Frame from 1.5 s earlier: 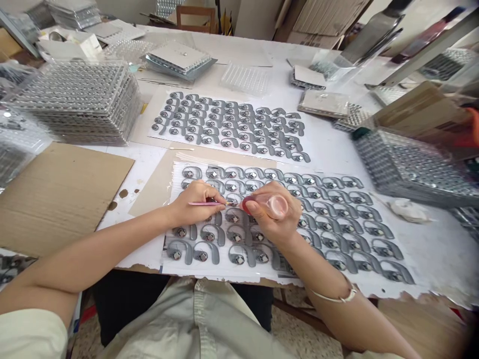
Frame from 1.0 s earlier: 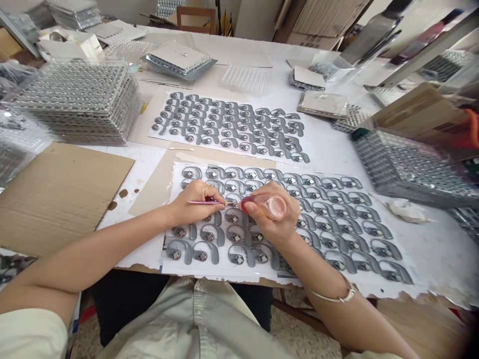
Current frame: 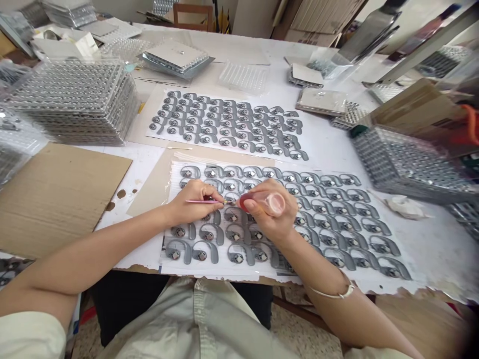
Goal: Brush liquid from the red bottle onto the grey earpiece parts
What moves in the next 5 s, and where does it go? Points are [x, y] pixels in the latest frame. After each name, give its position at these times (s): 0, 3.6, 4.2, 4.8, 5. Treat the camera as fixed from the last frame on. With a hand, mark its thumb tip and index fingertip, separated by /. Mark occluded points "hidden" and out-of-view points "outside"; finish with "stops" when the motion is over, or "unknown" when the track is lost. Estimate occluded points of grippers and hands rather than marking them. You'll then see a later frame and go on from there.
red squeeze bottle: [263, 203] hidden [467, 180] [331, 185] [295, 206]
thin pink brush: [204, 201] [227, 166] [203, 156] [212, 242] [213, 245]
left hand: [223, 205]/[223, 206] [234, 173]/[231, 174] [213, 163]/[215, 153] [220, 235]/[233, 231] [222, 238]/[231, 236]

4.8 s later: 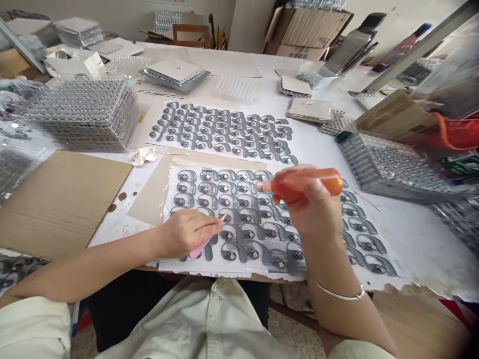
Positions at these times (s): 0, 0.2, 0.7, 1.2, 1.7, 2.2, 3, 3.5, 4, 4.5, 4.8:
red squeeze bottle: [305, 183] [277, 202] [257, 211] [250, 211] [252, 211] [252, 212] [254, 214] [321, 178] [273, 242] [264, 233] [262, 233]
left hand: [213, 232]/[225, 228] [215, 235]/[223, 233] [217, 237]/[220, 237] stops
right hand: [306, 180]/[290, 175] [266, 199]/[266, 194] [241, 208]/[249, 204] [233, 209]/[242, 209] [235, 209]/[243, 209] [235, 209]/[244, 210] [235, 212]/[243, 212] [335, 159]/[313, 179] [259, 236]/[270, 224] [248, 229]/[260, 219] [244, 229]/[258, 219]

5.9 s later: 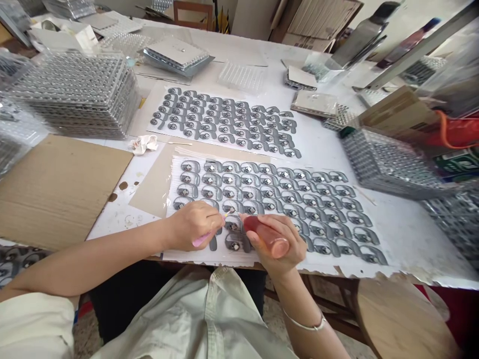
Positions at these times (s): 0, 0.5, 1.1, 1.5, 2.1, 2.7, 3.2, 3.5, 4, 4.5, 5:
red squeeze bottle: [265, 235] [263, 240] [263, 240] [262, 241] [260, 240] [257, 238] [257, 239] [258, 240] [255, 237] [315, 238] [281, 246]
thin pink brush: [209, 230] [209, 229] [208, 227] [206, 222] [200, 209] [201, 207] [203, 211] [206, 216] [205, 211] [203, 237] [217, 264]
left hand: [219, 225]/[221, 229] [219, 223]/[221, 228] [220, 222]/[224, 224] [218, 220]/[223, 221] [216, 207]/[217, 207] [215, 205]/[217, 205] [216, 211]/[218, 212] [216, 216]/[221, 217] [217, 213]/[219, 214] [218, 230]/[226, 232] [224, 253]/[234, 254]
right hand: [248, 227]/[259, 220] [244, 232]/[257, 224] [245, 234]/[256, 224] [245, 234]/[255, 225] [244, 234]/[252, 225] [241, 233]/[250, 222] [241, 234]/[250, 222] [242, 235]/[252, 224] [237, 235]/[248, 222] [327, 248]/[308, 225] [270, 242]/[274, 230]

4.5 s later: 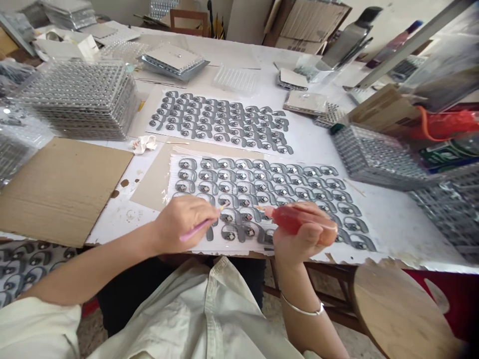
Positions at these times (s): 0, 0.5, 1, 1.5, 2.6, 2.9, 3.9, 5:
red squeeze bottle: [301, 222] [271, 231] [260, 227] [261, 227] [263, 229] [261, 230] [266, 235] [267, 234]
thin pink brush: [200, 225] [214, 251] [215, 255] [216, 255] [214, 254] [214, 255] [216, 254] [209, 242]
left hand: [214, 219]/[221, 220] [220, 241]/[229, 242] [223, 240]/[227, 243] [224, 241]/[225, 244] [223, 238]/[225, 244] [223, 239]/[227, 243] [224, 238]/[227, 243] [218, 235]/[224, 237]
right hand: [310, 229]/[295, 212] [261, 228]/[265, 218] [244, 223]/[255, 216] [246, 223]/[256, 217] [249, 224]/[259, 217] [247, 225]/[258, 217] [250, 229]/[262, 223] [252, 228]/[262, 223]

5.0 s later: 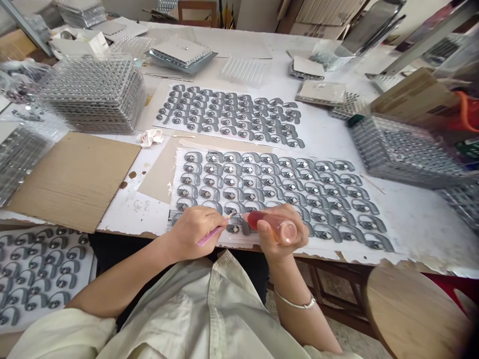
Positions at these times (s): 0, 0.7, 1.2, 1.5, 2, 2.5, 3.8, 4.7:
red squeeze bottle: [271, 225] [268, 228] [265, 228] [266, 229] [263, 229] hidden [265, 240] [268, 240]
thin pink brush: [213, 232] [206, 206] [205, 206] [205, 207] [205, 207] [198, 248] [213, 263] [212, 261]
left hand: [222, 226]/[228, 228] [220, 213]/[221, 213] [220, 213]/[220, 213] [220, 213]/[221, 213] [221, 213]/[221, 213] [216, 239]/[220, 238] [217, 251]/[228, 254] [217, 251]/[229, 254]
right hand: [256, 220]/[267, 215] [251, 222]/[263, 216] [249, 223]/[260, 217] stops

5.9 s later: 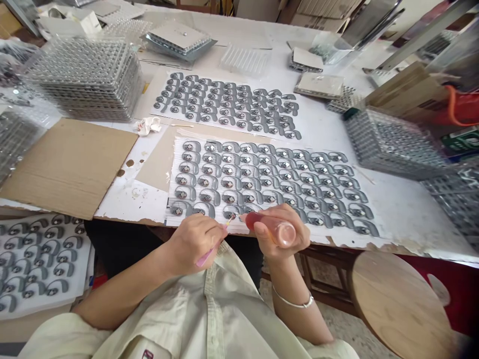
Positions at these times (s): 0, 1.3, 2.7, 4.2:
red squeeze bottle: [269, 228] [263, 254] [258, 257] [269, 248]
thin pink brush: [212, 245] [211, 247] [211, 244] [203, 215]
left hand: [219, 234]/[227, 238] [222, 235]/[230, 237] [222, 234]/[229, 236] [218, 219]/[220, 219]
right hand: [251, 220]/[264, 216] [249, 256]/[265, 241] [241, 258]/[257, 243] [260, 251]/[269, 236]

